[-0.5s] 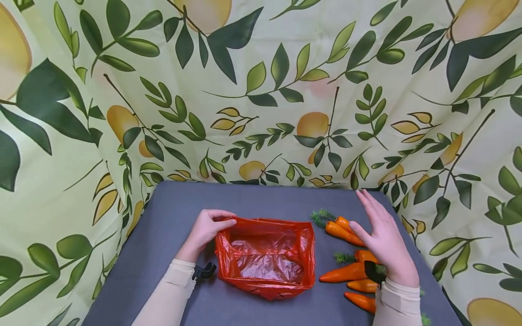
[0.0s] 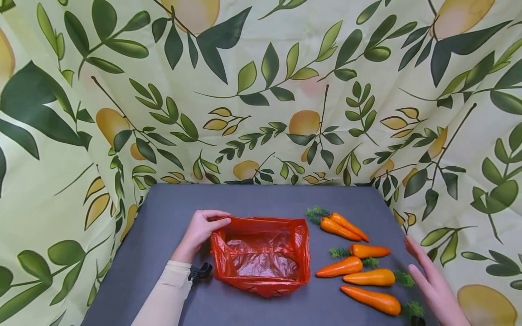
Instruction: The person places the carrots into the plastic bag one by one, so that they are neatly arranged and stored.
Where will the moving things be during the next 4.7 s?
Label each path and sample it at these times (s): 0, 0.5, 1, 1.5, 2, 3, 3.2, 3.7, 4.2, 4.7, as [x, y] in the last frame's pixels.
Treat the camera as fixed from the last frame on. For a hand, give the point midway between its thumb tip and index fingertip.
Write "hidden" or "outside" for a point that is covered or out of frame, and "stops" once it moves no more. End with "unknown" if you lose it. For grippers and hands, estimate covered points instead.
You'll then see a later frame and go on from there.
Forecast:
orange toy carrot: [374, 300] [374, 300] [374, 300] [370, 294] [366, 295] [312, 227] [287, 224] [252, 228] [250, 237] [249, 248]
right hand: [411, 249] [395, 271] [386, 286] [377, 296] [372, 300] [324, 230] [301, 227] [262, 231] [257, 240] [256, 254]

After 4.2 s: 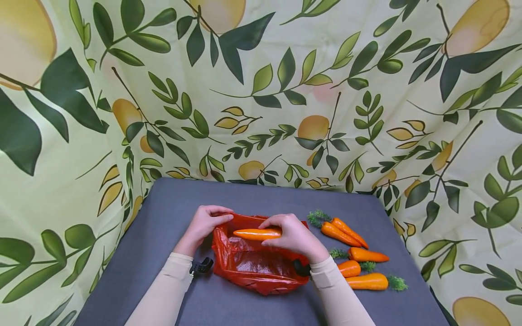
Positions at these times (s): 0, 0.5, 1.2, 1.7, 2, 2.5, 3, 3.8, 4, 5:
orange toy carrot: [259, 235] [255, 247] [256, 253] [261, 260] stops
right hand: [262, 239] [259, 253] [257, 250] [301, 228] [348, 233] [368, 243] [360, 247] [355, 260] [355, 262] [353, 273]

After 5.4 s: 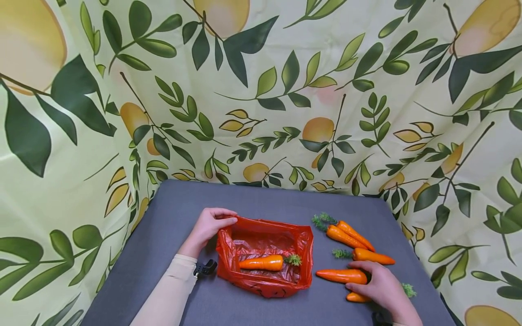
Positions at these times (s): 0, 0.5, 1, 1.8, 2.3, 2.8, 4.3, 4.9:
red-orange toy carrot: [343, 276] [339, 274] [338, 271] [350, 248] [346, 238] [327, 226] [266, 230] [262, 237]
right hand: [349, 278] [336, 276] [336, 276] [349, 252] [345, 243] [324, 231] [266, 235] [264, 242]

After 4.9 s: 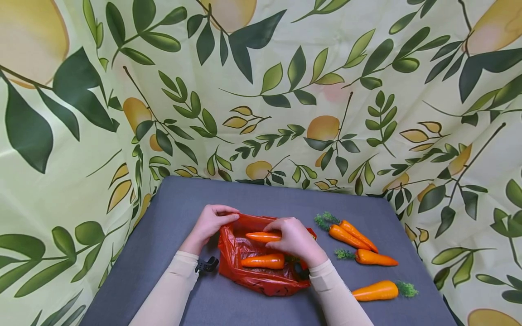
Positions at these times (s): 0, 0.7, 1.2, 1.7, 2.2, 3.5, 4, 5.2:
right hand: [267, 241] [265, 248] [263, 249] [265, 238] [285, 233] [382, 266] [387, 279] [377, 292]

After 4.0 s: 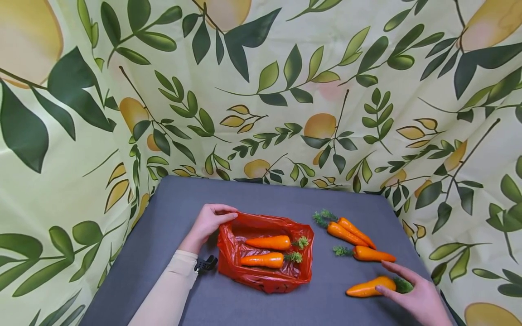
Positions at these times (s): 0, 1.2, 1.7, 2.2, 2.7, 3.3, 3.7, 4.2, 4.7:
yellow-orange toy carrot: [373, 288] [372, 285] [370, 279] [366, 267] [353, 250] [322, 228] [307, 223] [288, 222] [276, 224]
right hand: [385, 275] [375, 289] [375, 284] [370, 272] [359, 254] [329, 232] [313, 226] [292, 225] [280, 229]

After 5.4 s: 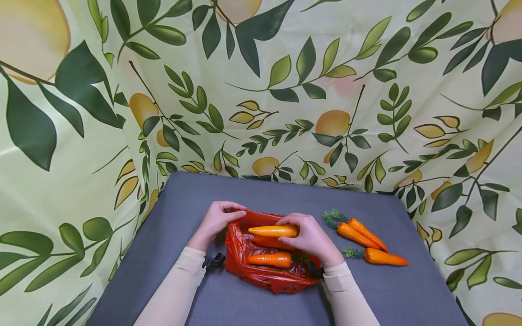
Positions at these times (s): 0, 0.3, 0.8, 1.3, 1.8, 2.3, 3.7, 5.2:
yellow-orange toy carrot: [276, 231] [271, 235] [266, 238] [265, 238] [266, 248] stops
right hand: [280, 235] [275, 239] [269, 243] [267, 240] [269, 233] [287, 226] [380, 235] [375, 249]

